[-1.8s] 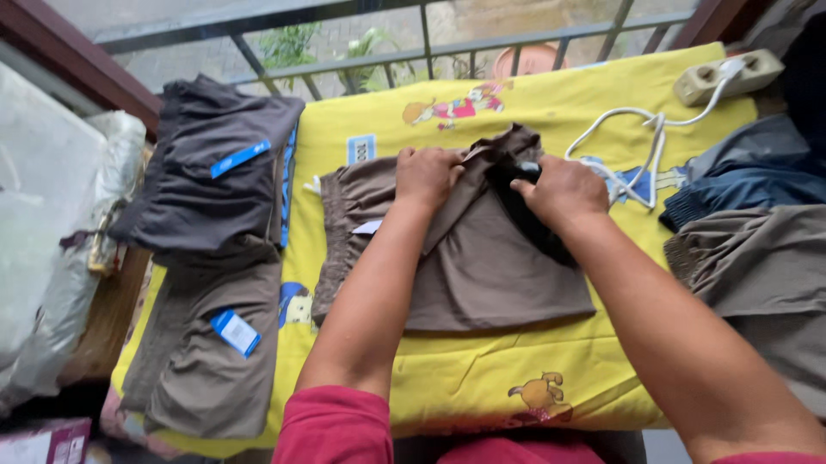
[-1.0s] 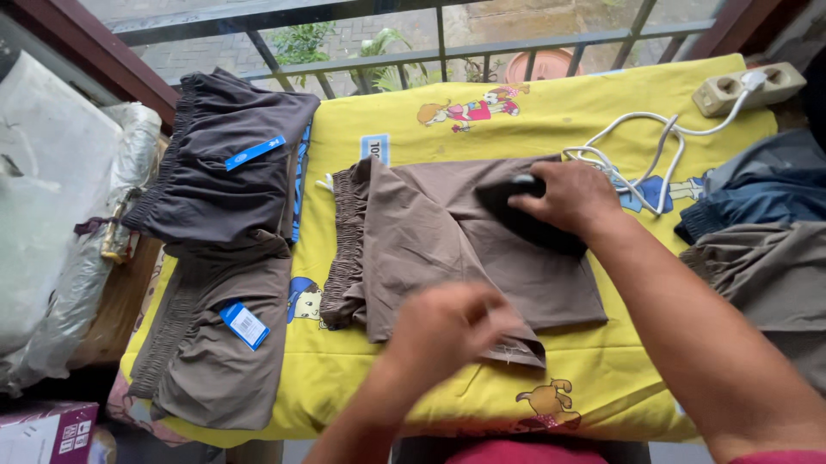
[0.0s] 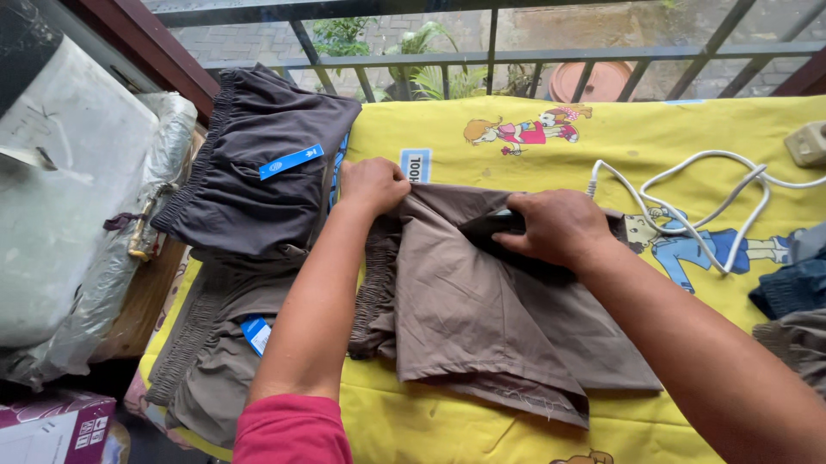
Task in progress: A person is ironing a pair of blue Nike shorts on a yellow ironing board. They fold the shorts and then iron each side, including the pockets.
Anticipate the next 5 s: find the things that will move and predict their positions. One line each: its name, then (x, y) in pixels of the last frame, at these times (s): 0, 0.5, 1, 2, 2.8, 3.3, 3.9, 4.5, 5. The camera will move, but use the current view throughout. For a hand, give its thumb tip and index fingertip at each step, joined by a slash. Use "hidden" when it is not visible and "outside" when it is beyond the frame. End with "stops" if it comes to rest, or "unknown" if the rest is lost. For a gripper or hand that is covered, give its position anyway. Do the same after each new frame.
brown shorts with a white tag: (490, 296) (477, 301) (472, 296) (494, 282) (493, 280) (490, 284) (503, 292) (516, 297) (498, 286)
black corded iron: (523, 245) (462, 215) (453, 206) (566, 246) (721, 188) (732, 201) stops
left hand: (399, 183)/(405, 189) (390, 219)/(404, 187) (405, 203)/(417, 171) (449, 223)/(436, 188) (448, 224)/(435, 188) (440, 221)/(427, 186) (434, 258)/(422, 267) (550, 218)/(538, 187) (487, 390)/(489, 326)
right hand: (500, 239)/(520, 218) (439, 208)/(462, 190) (423, 200)/(443, 181) (533, 216)/(561, 209) (743, 153)/(762, 176) (692, 257)/(736, 261) (615, 287)/(619, 280) (607, 268)/(653, 236) (533, 307)/(547, 268)

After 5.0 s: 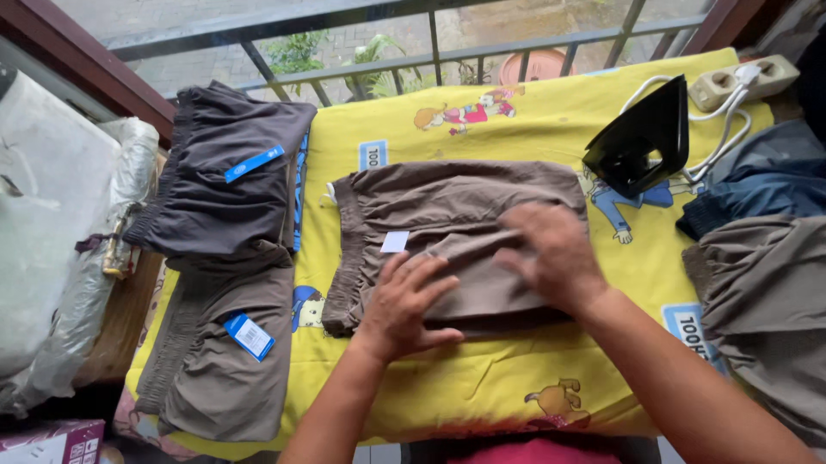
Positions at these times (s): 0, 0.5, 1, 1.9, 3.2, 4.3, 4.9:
brown shorts with a white tag: (458, 242) (455, 248) (451, 258) (470, 265) (463, 218) (463, 231) (465, 230)
left hand: (462, 340)/(456, 281) (459, 354)/(450, 333) (410, 332)/(427, 323) (343, 262)/(361, 275) (397, 242)/(357, 224) (414, 193)/(406, 171) (484, 258)/(446, 201)
right hand: (493, 257)/(499, 220) (479, 278)/(491, 282) (452, 200)/(464, 200) (560, 197)/(565, 186) (532, 214)/(561, 189) (496, 200)/(499, 167) (463, 225)/(469, 187)

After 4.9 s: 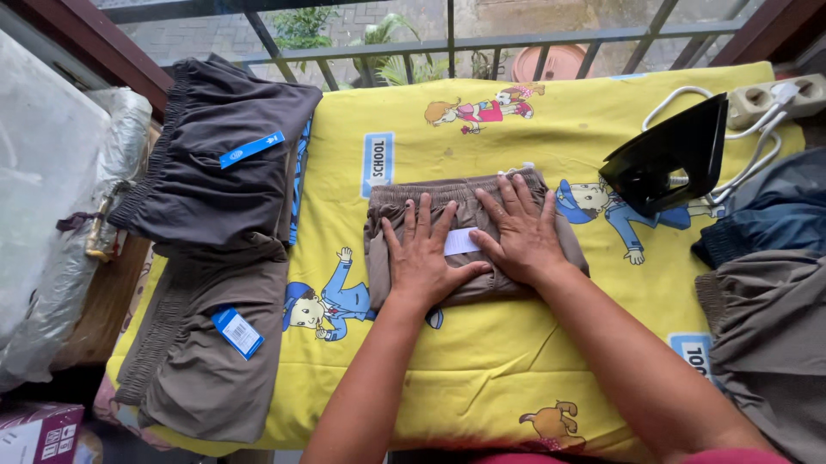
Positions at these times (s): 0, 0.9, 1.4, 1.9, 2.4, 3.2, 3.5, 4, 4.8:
brown shorts with a white tag: (471, 238) (480, 242) (463, 235) (452, 234) (465, 236) (467, 240) (467, 242) (476, 246) (475, 239)
black corded iron: (671, 160) (671, 153) (544, 252) (523, 242) (539, 226) (555, 237) (558, 246) (508, 179) (442, 243)
left hand: (490, 271)/(454, 206) (486, 259)/(470, 263) (449, 256)/(448, 225) (501, 262)/(475, 206) (483, 261)/(496, 235) (499, 273)/(493, 238) (499, 273)/(493, 235) (450, 280)/(409, 236) (415, 263)/(380, 230)
right hand: (470, 233)/(479, 193) (655, 174)/(694, 170) (529, 217)/(553, 223) (509, 205)/(541, 206) (520, 186)/(555, 187) (543, 197)/(573, 198) (545, 205)/(572, 206) (484, 161)/(504, 141) (411, 210)/(440, 216)

